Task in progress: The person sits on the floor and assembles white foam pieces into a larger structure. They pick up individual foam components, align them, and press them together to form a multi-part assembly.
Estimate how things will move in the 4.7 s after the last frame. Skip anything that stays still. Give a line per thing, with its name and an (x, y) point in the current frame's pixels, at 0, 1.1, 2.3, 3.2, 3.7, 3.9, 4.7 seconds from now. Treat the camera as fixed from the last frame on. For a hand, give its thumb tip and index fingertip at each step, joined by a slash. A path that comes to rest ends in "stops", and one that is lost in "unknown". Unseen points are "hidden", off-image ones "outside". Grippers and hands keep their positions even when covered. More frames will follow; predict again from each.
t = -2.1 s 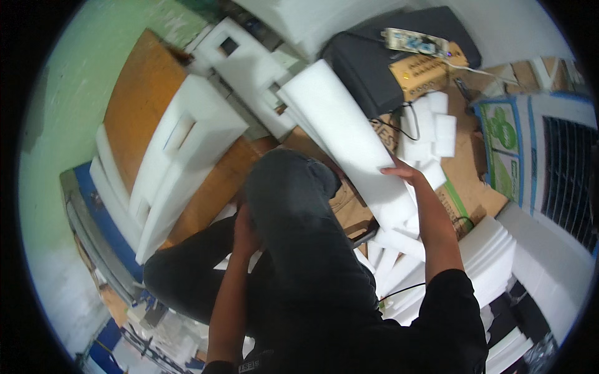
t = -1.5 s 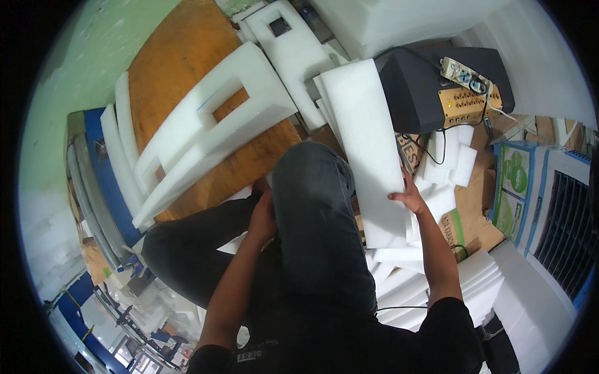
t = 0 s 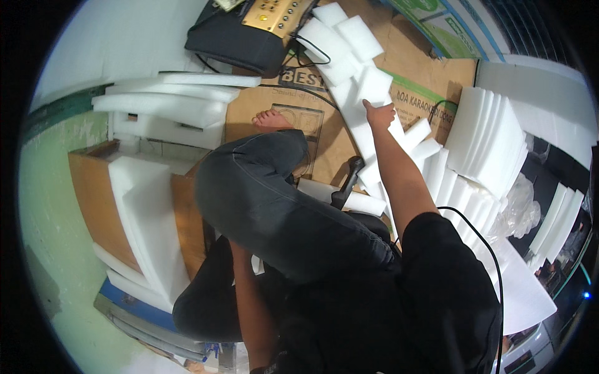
bunch of small white foam squares: (363, 75) (376, 29) hidden (320, 58) (383, 30) (383, 33) (340, 62)
left hand: (250, 222)/(233, 211) (194, 181)/(183, 169) (175, 326)/(163, 325) (169, 307)/(154, 305) (163, 303)/(149, 302) (163, 306)/(147, 306) (201, 268)/(161, 247)
right hand: (363, 104)/(386, 105) (392, 52)/(382, 45) outside (320, 75)/(342, 69) (388, 29)/(394, 31) (380, 29)/(383, 32) (362, 83)/(351, 50)

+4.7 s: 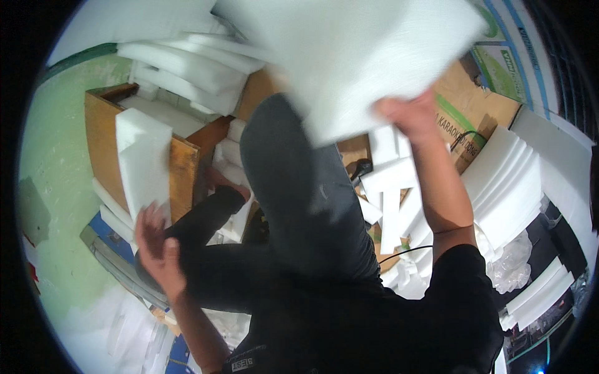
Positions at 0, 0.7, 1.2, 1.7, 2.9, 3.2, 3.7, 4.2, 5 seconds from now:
bunch of small white foam squares: (365, 61) (153, 229) (160, 217) (156, 232) (179, 219) (176, 227) (176, 227) (169, 228) (120, 295)
bunch of long white foam strips: (389, 145) (389, 145) (399, 93) (421, 100) (174, 65) (139, 72) (163, 90) stops
long white foam strip: (371, 94) (371, 94) (371, 94) (371, 94) (371, 94) (371, 94) (377, 85) (432, 115) (151, 35)
left hand: (171, 239)/(143, 208) (151, 249)/(150, 230) (156, 234)/(159, 219) (150, 252)/(154, 231) (188, 240)/(168, 226) (180, 247)/(164, 231) (175, 238)/(169, 225) (172, 243)/(161, 225) (122, 297)/(124, 307)
right hand: (376, 95)/(378, 51) (318, 37)/(325, 31) (397, 108)/(411, 104) (427, 104)/(426, 105) (292, 99)/(280, 56) (173, 74)/(154, 50) (375, 121)/(403, 111) (405, 154)/(419, 152) (193, 32)/(203, 1)

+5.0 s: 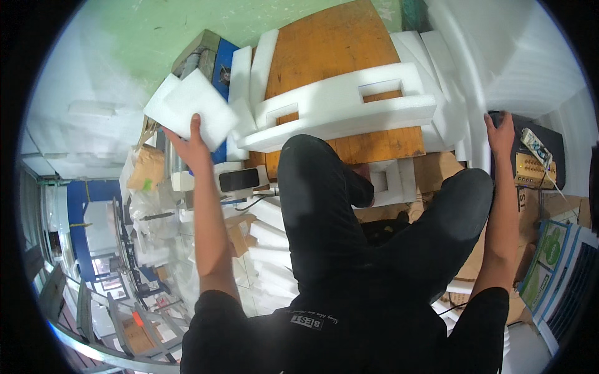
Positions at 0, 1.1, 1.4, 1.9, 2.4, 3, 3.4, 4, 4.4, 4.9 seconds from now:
bunch of small white foam squares: (192, 109) (246, 111) stops
long white foam strip: (471, 79) (459, 113) stops
black speaker with gold panel: (514, 156) (514, 156) (516, 145) (516, 149) (519, 176) (518, 192) stops
white power strip: (536, 148) (536, 148) (536, 148) (536, 148) (536, 148) (536, 148) (536, 148) (540, 200) (527, 225) (519, 215)
left hand: (196, 114)/(168, 120) (310, 170)/(300, 143) (317, 166)/(307, 139) (330, 160)/(323, 133) (327, 161)/(322, 135) (329, 163)/(328, 136) (314, 164)/(308, 142) (316, 156)/(312, 134) stops
right hand: (485, 115)/(500, 112) (472, 124)/(475, 120) (471, 128)/(474, 121) (467, 134)/(469, 124) (475, 183)/(478, 172) (476, 217)/(480, 207) (470, 209)/(472, 203) (534, 193)/(536, 186) (515, 223)/(517, 218) (510, 164)/(523, 154)

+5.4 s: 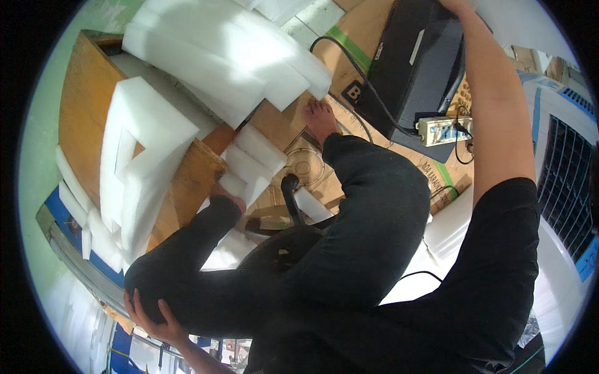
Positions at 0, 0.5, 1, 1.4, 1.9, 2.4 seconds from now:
black speaker with gold panel: (421, 75) (409, 66) (388, 64) (384, 74) stops
left hand: (155, 298)/(134, 289) (152, 296)/(130, 286) (154, 296)/(132, 287) (159, 299)/(139, 293) (168, 300)/(149, 297) (175, 275)/(165, 276)
right hand: outside outside (347, 3)/outside (331, 94)/(343, 68) (390, 160)/(401, 122) (298, 222)/(328, 191)

